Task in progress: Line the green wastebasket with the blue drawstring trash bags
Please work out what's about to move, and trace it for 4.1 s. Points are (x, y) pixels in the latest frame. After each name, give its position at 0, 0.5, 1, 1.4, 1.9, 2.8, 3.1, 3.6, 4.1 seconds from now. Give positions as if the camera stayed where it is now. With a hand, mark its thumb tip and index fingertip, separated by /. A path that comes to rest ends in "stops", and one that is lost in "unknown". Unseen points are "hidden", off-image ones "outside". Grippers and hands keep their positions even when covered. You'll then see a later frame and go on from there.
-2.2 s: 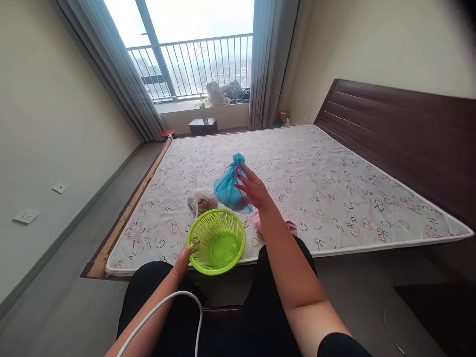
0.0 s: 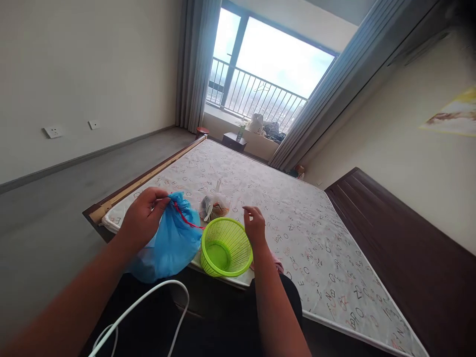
green plastic wastebasket: (226, 248) (226, 248) (226, 248) (226, 248) (226, 248) (240, 249) stops
blue drawstring trash bag: (168, 243) (173, 233) (177, 240) (179, 245) (186, 242) (184, 241) (187, 248) (192, 244) (198, 248)
pink cloth: (278, 266) (229, 229) (178, 191) (145, 225) stops
left hand: (170, 197)/(170, 196) (157, 204)/(154, 204) (176, 207)/(173, 208) (183, 212)/(178, 210) (181, 216)/(178, 218) (173, 222)/(176, 219) (189, 229)/(192, 229) (192, 231)/(193, 227) (158, 214)/(154, 204)

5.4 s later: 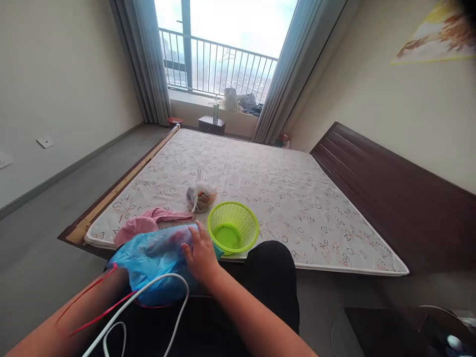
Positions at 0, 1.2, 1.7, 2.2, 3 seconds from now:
blue drawstring trash bag: (152, 266) hidden hidden (182, 226) hidden
white plastic bag with orange print: (201, 196) (201, 196) (203, 193) (185, 171) (171, 241)

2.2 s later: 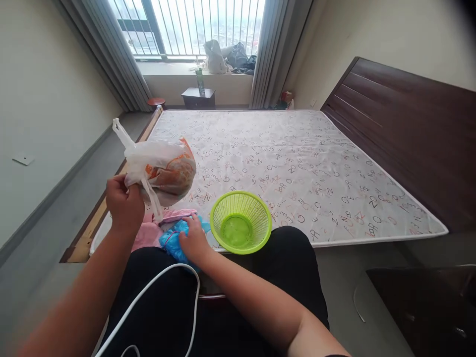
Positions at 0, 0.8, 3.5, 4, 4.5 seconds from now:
blue drawstring trash bag: (177, 239) hidden (193, 242) (193, 242) (180, 249)
white plastic bag with orange print: (164, 173) (158, 276) (146, 308) (166, 209) (189, 221)
black plastic bag: hidden hidden hidden outside (160, 189)
left hand: (136, 183)/(130, 178) (85, 259)/(89, 265) (149, 296)/(143, 285) (11, 285)/(17, 267) (165, 206)/(154, 200)
right hand: (182, 233)/(181, 220) (209, 225)/(207, 221) (164, 269)/(168, 263) (194, 200)/(192, 200) (192, 248)/(191, 232)

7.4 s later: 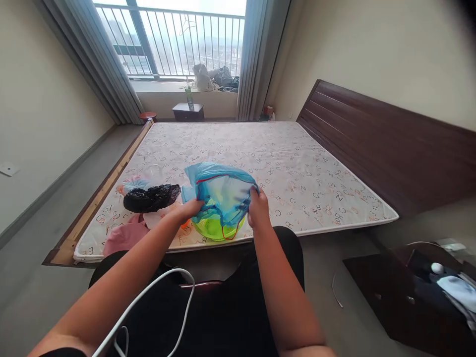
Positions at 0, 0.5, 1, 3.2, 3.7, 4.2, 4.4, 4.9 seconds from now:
blue drawstring trash bag: (220, 195) (233, 205) (233, 219) (216, 217) (216, 217) (213, 220) (218, 220) (220, 223)
right hand: (251, 185)/(248, 188) (246, 202)/(244, 203) (250, 209)/(248, 210) (235, 202)/(234, 208) (242, 196)/(241, 199) (232, 206)/(235, 200) (237, 207)/(240, 201) (276, 229)/(276, 227)

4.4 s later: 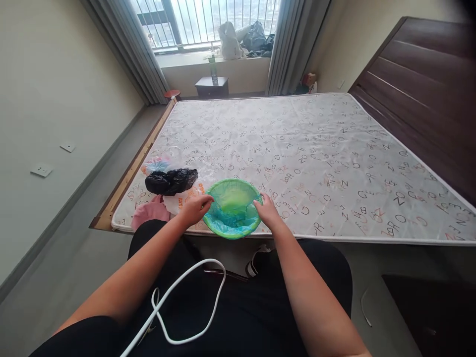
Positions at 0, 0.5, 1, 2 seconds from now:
left hand: (210, 202)/(214, 202) (172, 211)/(175, 208) (155, 200)/(153, 195) unknown
right hand: (255, 200)/(259, 193) (301, 235)/(301, 231) (282, 231)/(283, 229) (277, 228)/(279, 229)

